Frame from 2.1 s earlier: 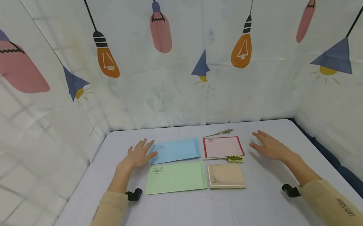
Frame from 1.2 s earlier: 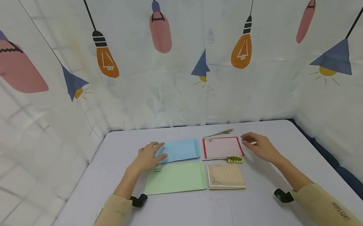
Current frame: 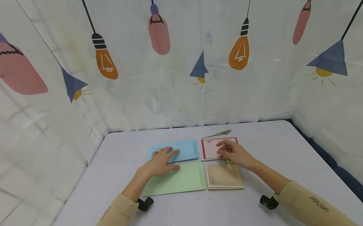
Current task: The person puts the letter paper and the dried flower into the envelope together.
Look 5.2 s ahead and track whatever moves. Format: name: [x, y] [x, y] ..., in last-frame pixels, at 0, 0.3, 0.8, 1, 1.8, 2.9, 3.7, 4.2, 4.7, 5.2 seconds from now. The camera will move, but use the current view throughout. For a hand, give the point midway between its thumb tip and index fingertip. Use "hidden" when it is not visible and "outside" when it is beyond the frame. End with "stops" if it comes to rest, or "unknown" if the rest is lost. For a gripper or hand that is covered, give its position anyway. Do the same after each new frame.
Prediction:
left hand: [173, 160] [173, 160] [176, 163] [178, 163] [181, 166] [186, 170] [184, 175] [183, 176] [185, 179] [183, 181]
right hand: [213, 151] [211, 154] [206, 159] [205, 160] [199, 160] [194, 161] [193, 165] [190, 166] stops

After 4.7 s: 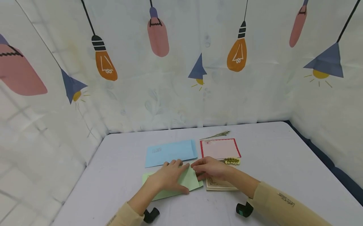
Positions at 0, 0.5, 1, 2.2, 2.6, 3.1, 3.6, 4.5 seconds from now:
right hand: [187, 169] [189, 170] [192, 169] [190, 177] [189, 177] [189, 177] [189, 177] [202, 168]

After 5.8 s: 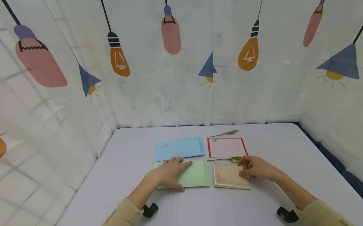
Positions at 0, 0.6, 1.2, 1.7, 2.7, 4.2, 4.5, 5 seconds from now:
beige folded letter paper: [231, 176] [232, 177] [232, 177] [231, 171] [225, 169] [223, 173] [221, 174] [216, 173]
right hand: [235, 172] [237, 175] [236, 172] [239, 163] [233, 160] [230, 165] [227, 166] [222, 165]

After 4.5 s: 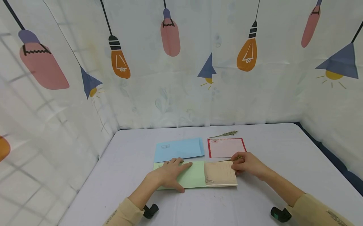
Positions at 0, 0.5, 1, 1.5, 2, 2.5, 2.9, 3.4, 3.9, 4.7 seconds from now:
beige folded letter paper: [220, 173] [215, 173] [211, 174] [211, 174] [210, 174] [209, 174] [208, 175] hidden hidden hidden
right hand: [227, 166] [222, 166] [217, 167] [213, 167] [210, 168] [206, 167] [203, 168] [201, 168] [202, 171] [213, 165]

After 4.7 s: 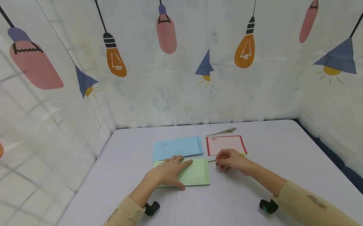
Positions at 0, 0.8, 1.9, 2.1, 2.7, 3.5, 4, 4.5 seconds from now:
right hand: [212, 163] [224, 160] [235, 155] [236, 157] [236, 161] stops

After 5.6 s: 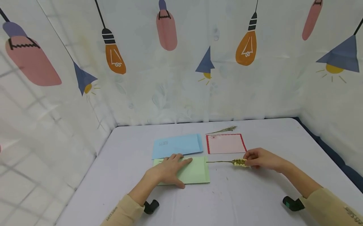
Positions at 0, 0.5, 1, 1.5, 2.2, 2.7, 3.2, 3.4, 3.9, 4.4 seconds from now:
yellow dried flower: [234, 162] [232, 163] [233, 161] [229, 160] [220, 161] [214, 163] [210, 164] [209, 165] stops
right hand: [241, 165] [238, 165] [240, 164] [235, 162] [225, 163] [218, 163] [213, 164] [212, 165] [209, 166] [207, 167]

